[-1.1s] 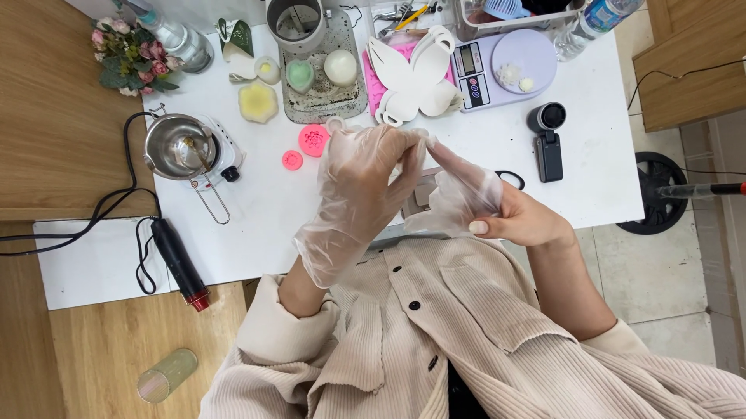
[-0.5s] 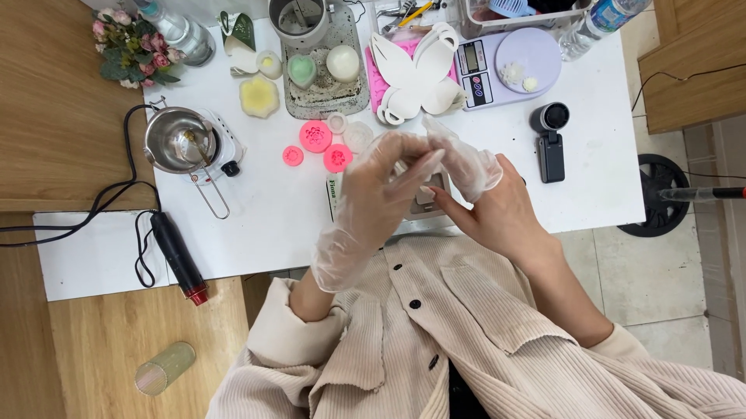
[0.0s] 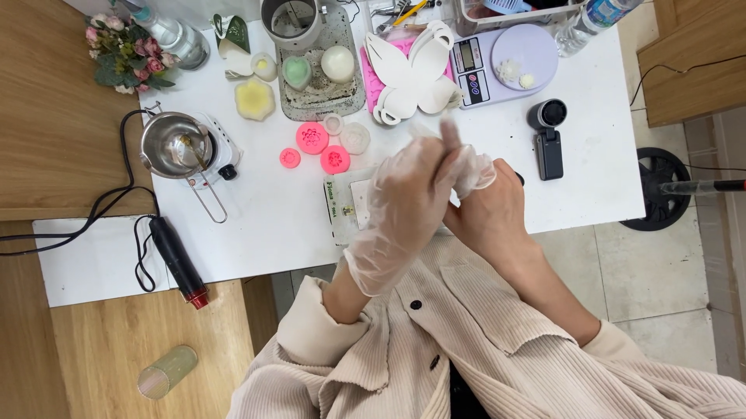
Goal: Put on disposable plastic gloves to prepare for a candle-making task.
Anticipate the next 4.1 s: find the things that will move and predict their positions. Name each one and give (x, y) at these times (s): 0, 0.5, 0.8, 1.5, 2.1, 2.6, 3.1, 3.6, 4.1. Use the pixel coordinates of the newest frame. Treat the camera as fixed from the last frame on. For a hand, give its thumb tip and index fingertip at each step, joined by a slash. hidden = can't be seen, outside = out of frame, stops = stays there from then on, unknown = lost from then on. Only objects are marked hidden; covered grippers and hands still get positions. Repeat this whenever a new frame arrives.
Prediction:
translucent disposable glove: (469, 166) (475, 150) (478, 154) (468, 166) (470, 190) (478, 182) (473, 178) (483, 184) (457, 169)
left hand: (462, 156)/(447, 160) (476, 185)/(466, 187) (468, 183)/(456, 192) (482, 206)/(471, 198) (432, 167)/(432, 133) (428, 184)/(437, 153) (420, 167)/(411, 160) (413, 157)/(401, 134) (403, 131)/(406, 133)
right hand: (439, 188)/(452, 158) (443, 175)/(474, 106) (451, 170)/(458, 114) (432, 214)/(463, 125) (464, 203)/(455, 164) (462, 199)/(451, 168) (455, 193)/(435, 165) (500, 157)/(463, 151) (476, 166)/(452, 145)

